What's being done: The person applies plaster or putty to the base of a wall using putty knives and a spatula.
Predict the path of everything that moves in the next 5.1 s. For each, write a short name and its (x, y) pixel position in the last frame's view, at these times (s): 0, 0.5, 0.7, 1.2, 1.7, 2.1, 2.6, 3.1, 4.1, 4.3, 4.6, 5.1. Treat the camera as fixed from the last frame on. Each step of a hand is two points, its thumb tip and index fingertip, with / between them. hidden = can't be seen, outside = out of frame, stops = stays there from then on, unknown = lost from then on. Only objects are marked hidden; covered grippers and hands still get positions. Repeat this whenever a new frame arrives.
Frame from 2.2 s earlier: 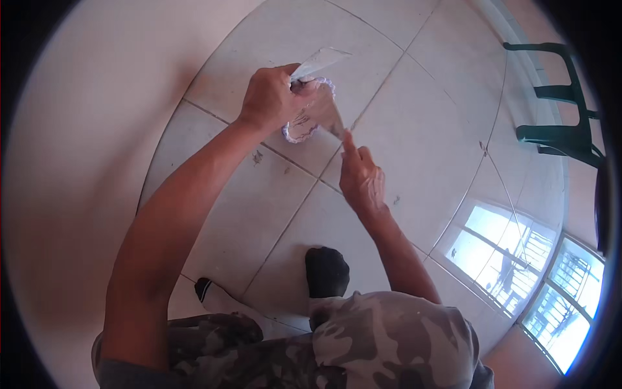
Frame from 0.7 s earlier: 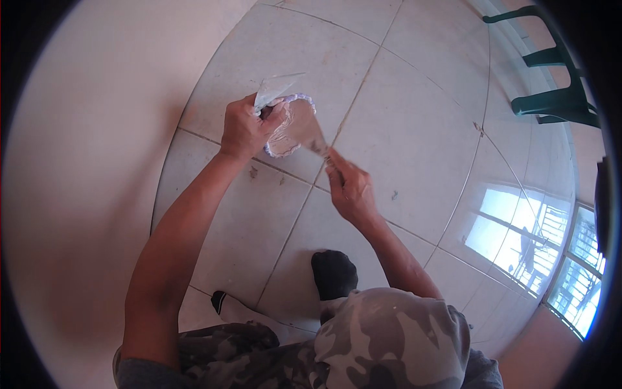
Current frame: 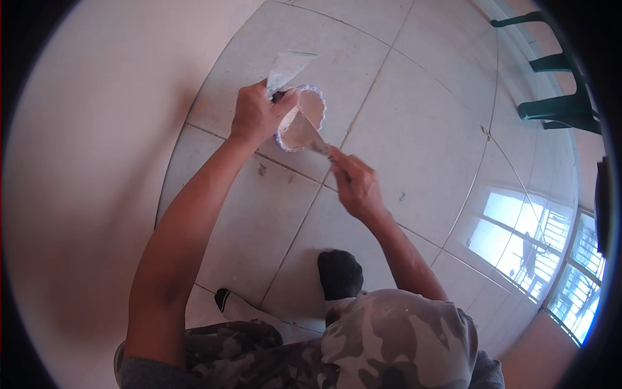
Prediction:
purple plastic putty tub: (300, 119) (305, 113) (306, 116) (304, 116) (310, 116) (307, 120) (308, 122) (296, 135) (292, 144) (288, 142) (295, 144) (295, 143)
putty knife with dark handle: (282, 72) (304, 54) (313, 58) (307, 56) (323, 59) (321, 62) (310, 69) (277, 108) (252, 155) (246, 156) (254, 160) (255, 162)
putty knife with wooden handle: (311, 137) (321, 122) (320, 110) (314, 128) (329, 124) (331, 119) (328, 118) (324, 140) (314, 159) (294, 166) (310, 160) (303, 166)
left hand: (299, 93)/(286, 93) (314, 81)/(300, 81) (317, 84)/(302, 83) (307, 82)/(294, 81) (320, 86)/(308, 81) (316, 87)/(307, 85) (313, 91)/(303, 87) (286, 119)/(275, 112) (261, 162)/(263, 160) (259, 165)/(262, 163) (266, 166)/(269, 164) (268, 164)/(275, 170)
right hand: (338, 165)/(333, 145) (362, 134)/(338, 124) (369, 125)/(344, 114) (360, 135)/(337, 126) (356, 147)/(350, 129) (355, 146)/(354, 129) (349, 146)/(350, 128) (340, 171)/(344, 158) (327, 185)/(329, 175) (308, 196)/(308, 185) (321, 192)/(325, 177) (313, 193)/(314, 184)

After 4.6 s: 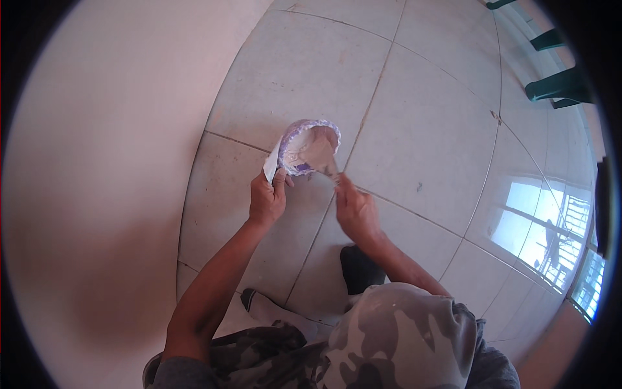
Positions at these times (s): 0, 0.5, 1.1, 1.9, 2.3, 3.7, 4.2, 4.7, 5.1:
purple plastic putty tub: (309, 147) (309, 146) (299, 142) (306, 134) (304, 128) (317, 136) (315, 140) stops
putty knife with dark handle: (271, 164) (273, 166) (261, 160) (248, 125) (258, 113) (302, 123) (297, 125) (293, 129) (291, 129)
putty knife with wooden handle: (325, 160) (319, 167) (310, 159) (321, 137) (313, 139) (347, 132) (336, 152) (336, 154) (342, 136)
left hand: (283, 169)/(287, 167) (285, 167)/(293, 173) (277, 164)/(287, 166) (268, 129)/(267, 141) (280, 128)/(278, 133) (309, 138)/(303, 128) (306, 141)/(301, 133) (303, 145)/(299, 132) (301, 145)/(295, 131)
right hand: (338, 190)/(341, 176) (330, 192)/(331, 184) (325, 183)/(322, 175) (344, 169)/(339, 152) (325, 167)/(325, 158) (369, 168)/(368, 149) (357, 178)/(359, 163) (355, 180)/(354, 170) (360, 171)/(362, 155)

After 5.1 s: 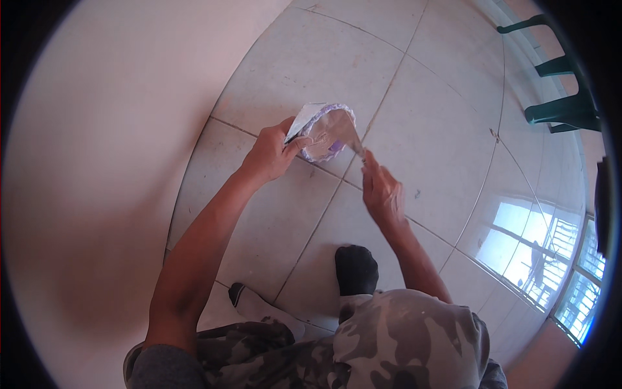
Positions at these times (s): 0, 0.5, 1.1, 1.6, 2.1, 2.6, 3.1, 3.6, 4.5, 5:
purple plastic putty tub: (327, 133) (332, 134) (325, 132) (303, 150) (300, 171) stops
putty knife with dark handle: (301, 122) (309, 125) (295, 120) (262, 134) (232, 149) (230, 167) (241, 158) (267, 170) (253, 148) (274, 162)
putty knife with wooden handle: (349, 135) (343, 149) (345, 143) (337, 144) (344, 113) (277, 151) (341, 128) (336, 141) (328, 172) (311, 176)
left hand: (310, 139)/(304, 124) (319, 139)/(314, 128) (305, 139)/(299, 128) (276, 145)/(273, 153) (222, 148)/(227, 159) (224, 161)/(217, 185) (230, 167)/(225, 184) (249, 174)/(251, 190) (238, 163)/(249, 166) (255, 179)/(265, 167)
right hand: (363, 171)/(367, 156) (362, 180)/(364, 164) (361, 173)/(364, 158) (364, 179)/(350, 166) (365, 148)/(351, 127) (324, 158)/(293, 151) (367, 171)/(352, 149) (355, 175)/(340, 154) (360, 201)/(341, 193) (340, 200)/(321, 190)

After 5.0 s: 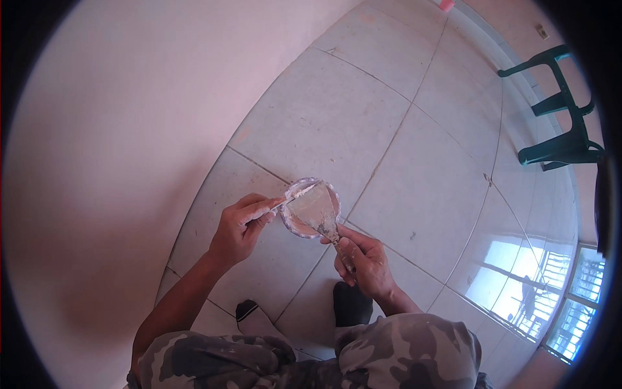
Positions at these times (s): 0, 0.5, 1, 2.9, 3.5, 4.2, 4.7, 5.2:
putty knife with dark handle: (289, 199) (287, 196) (288, 200) (285, 201) (249, 187) stops
putty knife with wooden handle: (320, 215) (317, 216) (314, 218) (315, 216) (323, 147) (294, 78) (282, 76) (277, 66)
left hand: (269, 213)/(279, 202) (271, 210)/(280, 194) (273, 215)/(284, 197) (272, 211)/(272, 209) (245, 200)/(246, 196) stops
right hand: (345, 239)/(327, 228) (343, 241)/(328, 229) (340, 242)/(325, 228) (343, 236)/(326, 225) (345, 169)/(342, 153) (307, 68)/(310, 71) (285, 57)/(296, 60) (285, 42)/(292, 49)

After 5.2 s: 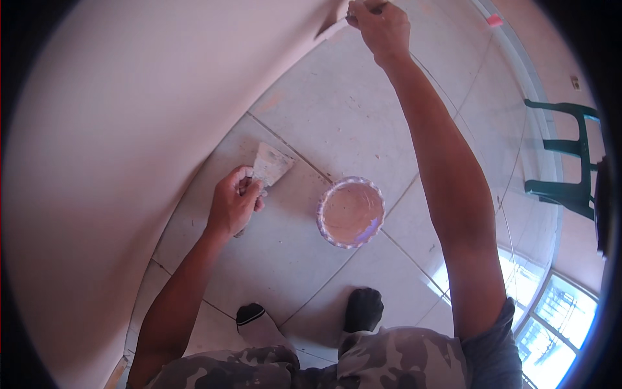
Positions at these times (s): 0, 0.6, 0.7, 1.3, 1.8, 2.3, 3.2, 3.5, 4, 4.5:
putty knife with dark handle: (267, 169) (263, 171) (265, 170) (264, 170) (264, 171) (262, 171) (265, 170) (273, 168) (311, 212) (298, 217)
putty knife with wooden handle: (336, 27) (352, 38) (351, 37) (366, 35) (349, 35) (354, 41) (353, 24) (388, 59) (368, 197) (392, 213)
left hand: (261, 182)/(263, 181) (256, 181)/(258, 181) (257, 181)/(259, 182) (255, 181)/(257, 181) (255, 183)/(257, 182) (255, 182)/(257, 181) (258, 180)/(260, 180) (257, 175)/(264, 177) (304, 201)/(314, 196) (287, 223)/(291, 212)
right hand: (358, 4)/(361, 15) (372, 32)/(371, 36) (369, 31)/(368, 35) (390, 30)/(386, 31) (367, 30)/(366, 32) (378, 37)/(376, 39) (379, 22)/(380, 25) (439, 97)/(436, 84) (411, 252)/(421, 265) (423, 255)/(426, 267)

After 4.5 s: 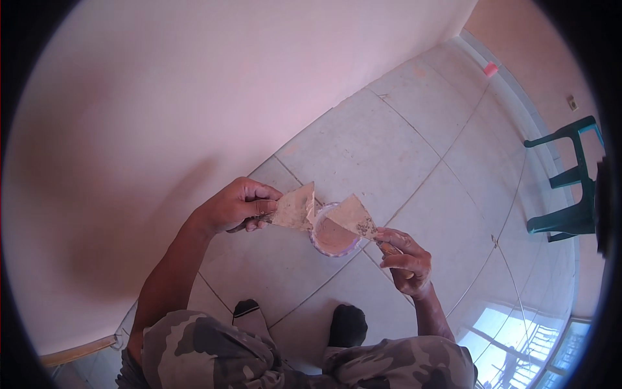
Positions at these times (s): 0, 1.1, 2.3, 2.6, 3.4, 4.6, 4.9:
putty knife with dark handle: (289, 210) (319, 187) (280, 191) (276, 205) stops
putty knife with wooden handle: (356, 219) (357, 210) (351, 132) (343, 111) (330, 103) (346, 95) (355, 107)
left hand: (280, 208)/(286, 209) (302, 204)/(310, 187) (263, 209)/(277, 193) (262, 222)/(274, 207) (264, 223)/(276, 206) (257, 221)/(271, 206) (255, 221)/(270, 206)
right hand: (386, 258)/(384, 263) (387, 244)/(389, 234) (369, 137)/(368, 135) (354, 105)/(354, 109) (340, 89)/(345, 94) (366, 91)/(364, 95) (370, 102)/(371, 106)

